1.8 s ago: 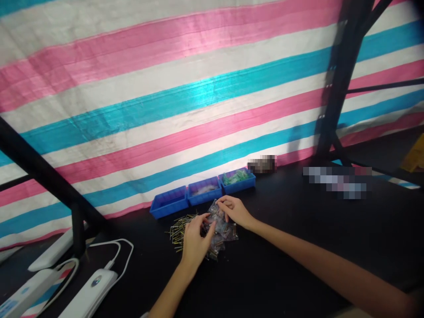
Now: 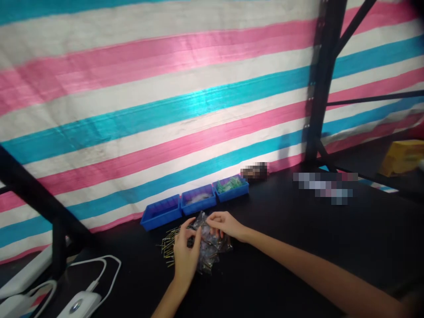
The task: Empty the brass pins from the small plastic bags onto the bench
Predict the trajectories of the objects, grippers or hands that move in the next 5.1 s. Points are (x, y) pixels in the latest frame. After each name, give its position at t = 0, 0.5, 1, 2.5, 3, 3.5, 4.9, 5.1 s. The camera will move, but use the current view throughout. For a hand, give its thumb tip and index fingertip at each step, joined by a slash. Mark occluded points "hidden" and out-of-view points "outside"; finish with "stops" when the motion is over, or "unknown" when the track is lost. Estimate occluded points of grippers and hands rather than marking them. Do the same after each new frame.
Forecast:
small clear plastic bag: (202, 221) (216, 204) (193, 203) hidden hidden hidden hidden hidden
small clear plastic bag: hidden hidden hidden (206, 227) (208, 234) (207, 232) (199, 202) hidden
left hand: (200, 230)/(194, 219) (201, 238)/(202, 224) (196, 237)/(200, 224) (207, 234)/(206, 234) (205, 234)/(204, 232) (204, 236)/(204, 230) (196, 238)/(200, 234) (195, 236)/(199, 234)
right hand: (207, 222)/(207, 225) (219, 200)/(220, 204) (196, 197)/(197, 193) (210, 231)/(205, 226) (211, 232)/(207, 229) (212, 233)/(209, 236) (202, 202)/(202, 198) (207, 199)/(210, 187)

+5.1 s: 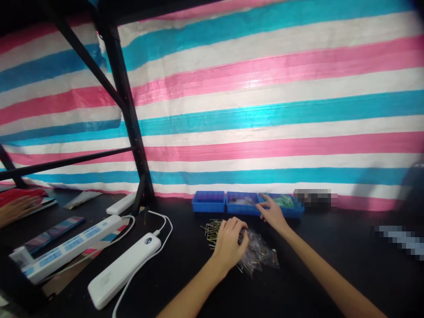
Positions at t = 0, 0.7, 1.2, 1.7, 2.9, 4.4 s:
small clear plastic bag: hidden hidden (269, 239) (267, 234) (265, 232) (259, 231)
left hand: (245, 232)/(248, 231) (255, 248)/(252, 251) (254, 248)/(256, 249) (255, 250)/(257, 248) (262, 250)/(263, 247) (259, 238)/(255, 240)
right hand: (256, 204)/(259, 194) (265, 260)/(257, 237) (265, 247)/(259, 228) (268, 230)/(262, 229) (268, 225)/(263, 225) (266, 236)/(262, 233)

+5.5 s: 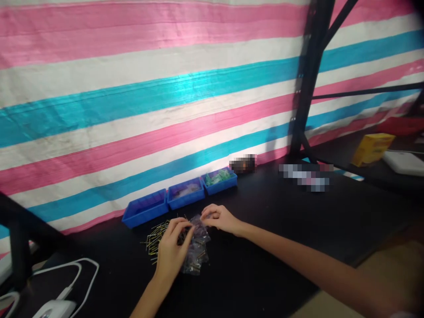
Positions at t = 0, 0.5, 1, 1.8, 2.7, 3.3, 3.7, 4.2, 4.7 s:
small clear plastic bag: (198, 225) (201, 225) (204, 216) (189, 191) hidden hidden hidden hidden hidden
small clear plastic bag: hidden hidden hidden hidden (205, 219) (202, 233) (204, 232) (204, 231) (198, 231)
left hand: (192, 229)/(193, 227) (198, 234)/(200, 237) (208, 245)/(211, 249) (198, 240)/(200, 244) (201, 241)/(202, 248) (200, 240)/(202, 238) (197, 237)/(200, 233) (194, 237)/(199, 236) (197, 234)/(200, 230)
right hand: (203, 223)/(202, 222) (203, 219)/(203, 222) (207, 206)/(210, 212) (192, 194)/(193, 187) (209, 220)/(211, 220) (206, 240)/(207, 237) (207, 236)/(209, 235) (207, 229)/(208, 233) (205, 234)/(206, 233)

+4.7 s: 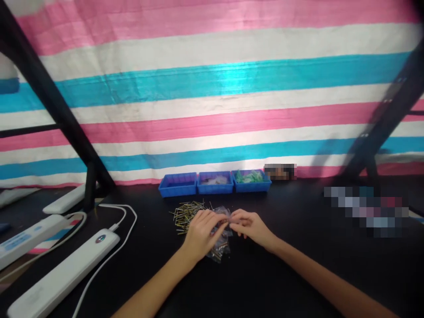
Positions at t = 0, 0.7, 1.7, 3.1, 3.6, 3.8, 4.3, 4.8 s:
small clear plastic bag: (225, 221) (229, 195) hidden hidden hidden hidden hidden hidden
small clear plastic bag: hidden hidden (223, 217) (230, 212) (228, 212) (227, 215) (227, 213) (226, 216)
left hand: (225, 224)/(228, 220) (213, 216)/(212, 222) (227, 249)/(224, 245) (228, 238)/(237, 228) (222, 221)/(221, 224) (223, 223)/(222, 226) (221, 220)/(217, 229) (224, 221)/(222, 220)
right hand: (231, 226)/(230, 225) (231, 193)/(230, 196) (226, 225)/(223, 212) (229, 212)/(227, 205) (230, 212)/(227, 204) (231, 207)/(226, 207) (234, 203)/(227, 203) (231, 207)/(227, 209)

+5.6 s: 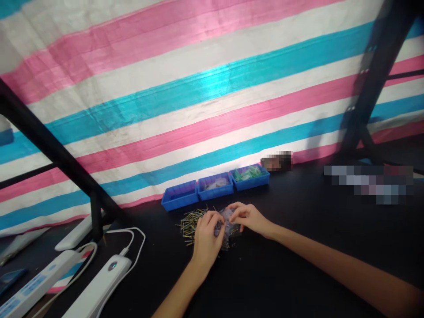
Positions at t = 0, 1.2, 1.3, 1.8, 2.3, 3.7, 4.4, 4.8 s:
small clear plastic bag: (227, 219) (233, 198) (225, 192) hidden hidden hidden hidden hidden
left hand: (221, 224)/(225, 226) (220, 224)/(225, 223) (217, 222)/(223, 222) (228, 228)/(228, 234) (237, 237)/(242, 244) (225, 225)/(227, 230) (222, 220)/(224, 218) (220, 216)/(221, 219)
right hand: (231, 221)/(229, 223) (233, 194)/(240, 200) (226, 188)/(231, 194) (229, 213)/(229, 208) (231, 222)/(229, 210) (231, 216)/(229, 202) (228, 221)/(223, 213) (226, 215)/(223, 212)

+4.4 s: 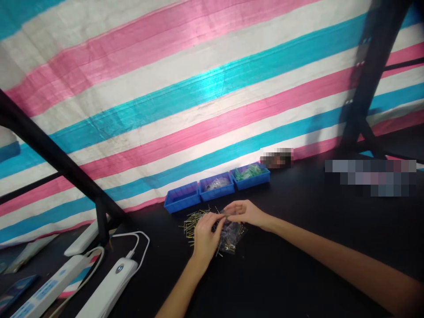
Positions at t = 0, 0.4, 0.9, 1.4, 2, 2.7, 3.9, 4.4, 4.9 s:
small clear plastic bag: (226, 220) (225, 216) (226, 216) (229, 218) (229, 206) (219, 185) hidden hidden hidden
left hand: (224, 219)/(226, 218) (221, 216)/(223, 218) (222, 218)/(221, 217) (224, 220)/(225, 219) (230, 226)/(233, 224) (225, 227)/(229, 227) (230, 242)/(233, 241) (238, 244)/(248, 235) (239, 231)/(239, 231)
right hand: (229, 220)/(224, 212) (227, 215)/(224, 211) (229, 212)/(226, 208) (231, 216)/(229, 215) (231, 203)/(228, 201) (220, 184)/(221, 181) (236, 221)/(236, 215) (240, 218)/(238, 209) (234, 222)/(233, 222)

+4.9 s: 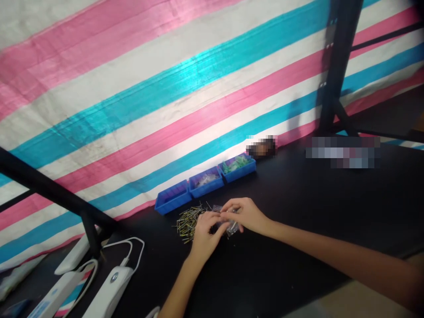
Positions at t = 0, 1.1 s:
left hand: (228, 223)/(228, 223) (214, 214)/(215, 213)

